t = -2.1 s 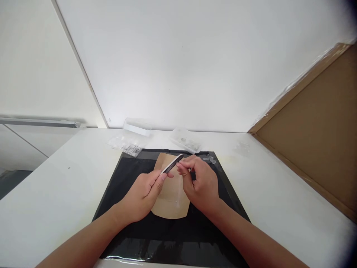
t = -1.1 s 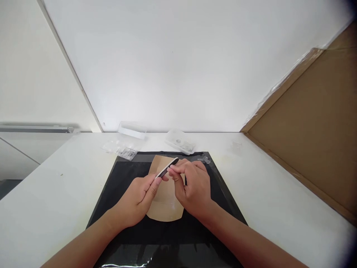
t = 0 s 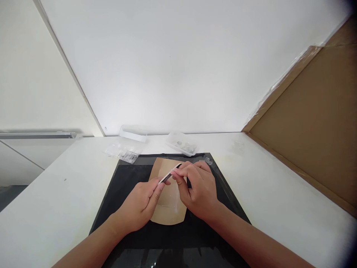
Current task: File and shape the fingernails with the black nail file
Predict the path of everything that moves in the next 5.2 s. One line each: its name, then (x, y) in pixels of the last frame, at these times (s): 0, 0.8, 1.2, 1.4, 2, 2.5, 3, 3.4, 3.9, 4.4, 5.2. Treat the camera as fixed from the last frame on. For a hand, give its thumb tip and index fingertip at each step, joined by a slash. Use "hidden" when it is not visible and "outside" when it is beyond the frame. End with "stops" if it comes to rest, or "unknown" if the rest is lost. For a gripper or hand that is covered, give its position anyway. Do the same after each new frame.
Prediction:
black nail file: (170, 174) (169, 174) (169, 173) (168, 173) (166, 171) (164, 170) (165, 169) (165, 170) (167, 171) (157, 165) (150, 164)
left hand: (163, 185)/(171, 182) (161, 187)/(169, 175) (160, 187)/(168, 176) (160, 187)/(167, 176) (158, 183)/(164, 174) (158, 182)/(165, 175) (160, 181)/(166, 177) (160, 182)/(166, 177) (161, 182)/(167, 179) (153, 175)/(158, 170) (147, 175)/(150, 170)
right hand: (177, 171)/(178, 176) (176, 172)/(176, 178) (173, 173)/(175, 180) (174, 171)/(176, 178) (177, 168)/(177, 170) (177, 169)/(177, 173) (174, 174)/(171, 174) (173, 172)/(173, 173) (190, 157)/(188, 156) (246, 138)/(243, 139) (242, 129)/(239, 132)

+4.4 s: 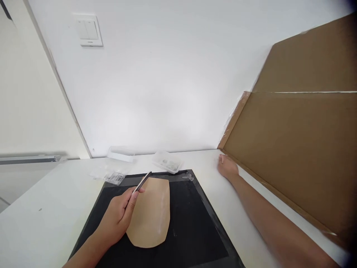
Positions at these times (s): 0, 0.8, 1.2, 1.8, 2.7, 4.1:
black nail file: (142, 183) (135, 183) (138, 184) (143, 185) (146, 188) (146, 190)
left hand: (137, 193)/(143, 189) (132, 194)/(136, 190) (133, 195)/(137, 191) (138, 196)/(143, 192) (140, 199)/(145, 195) (141, 200)/(146, 196)
right hand: (219, 155)/(217, 155) (217, 148)/(215, 150) (217, 146)/(219, 140) (217, 147)/(218, 151) (210, 164)/(212, 168) (198, 169)/(201, 173)

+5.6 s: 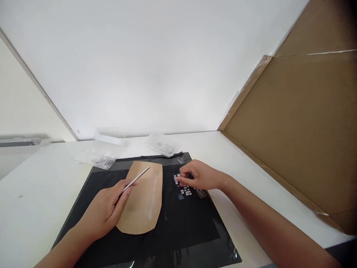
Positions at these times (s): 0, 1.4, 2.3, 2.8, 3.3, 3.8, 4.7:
small dark sheet with white nail stickers: (184, 187) (182, 179) stops
right hand: (178, 180)/(190, 184) (179, 171)/(180, 175) (179, 173)/(181, 176) (178, 168)/(181, 172) (182, 161)/(183, 164) (199, 151)/(199, 154) (203, 151)/(201, 151)

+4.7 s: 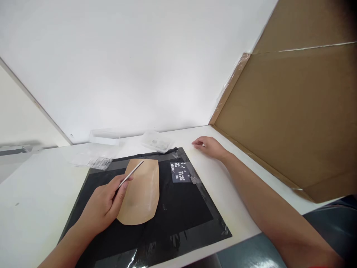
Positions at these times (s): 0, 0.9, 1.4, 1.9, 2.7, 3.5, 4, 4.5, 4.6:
right hand: (196, 145)/(193, 145) (195, 148)/(196, 149) (207, 144)/(207, 146) (204, 148)/(205, 150) (204, 151)/(206, 152) (200, 151)/(205, 152) (204, 151)/(207, 152) (199, 151)/(202, 152) (202, 151)/(205, 151)

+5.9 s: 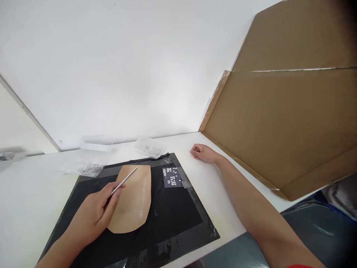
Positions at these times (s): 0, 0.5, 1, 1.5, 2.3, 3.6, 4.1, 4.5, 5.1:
black nail file: (124, 181) (122, 180) (120, 178) (122, 180) (121, 181) (123, 180) (121, 172) (126, 174) (127, 174)
left hand: (120, 191)/(124, 186) (119, 189)/(123, 183) (117, 187)/(116, 180) (118, 189)/(119, 181) (118, 189)/(120, 180) (119, 190)/(120, 181) (115, 185)/(125, 175) (120, 188)/(124, 200) (122, 188)/(132, 185)
right hand: (190, 152)/(194, 153) (191, 154)/(193, 154) (199, 148)/(200, 149) (212, 147)/(214, 147) (216, 149)/(217, 148) (218, 145)/(218, 146) (142, 168)/(144, 169) (128, 179)/(131, 186) (134, 172)/(136, 180)

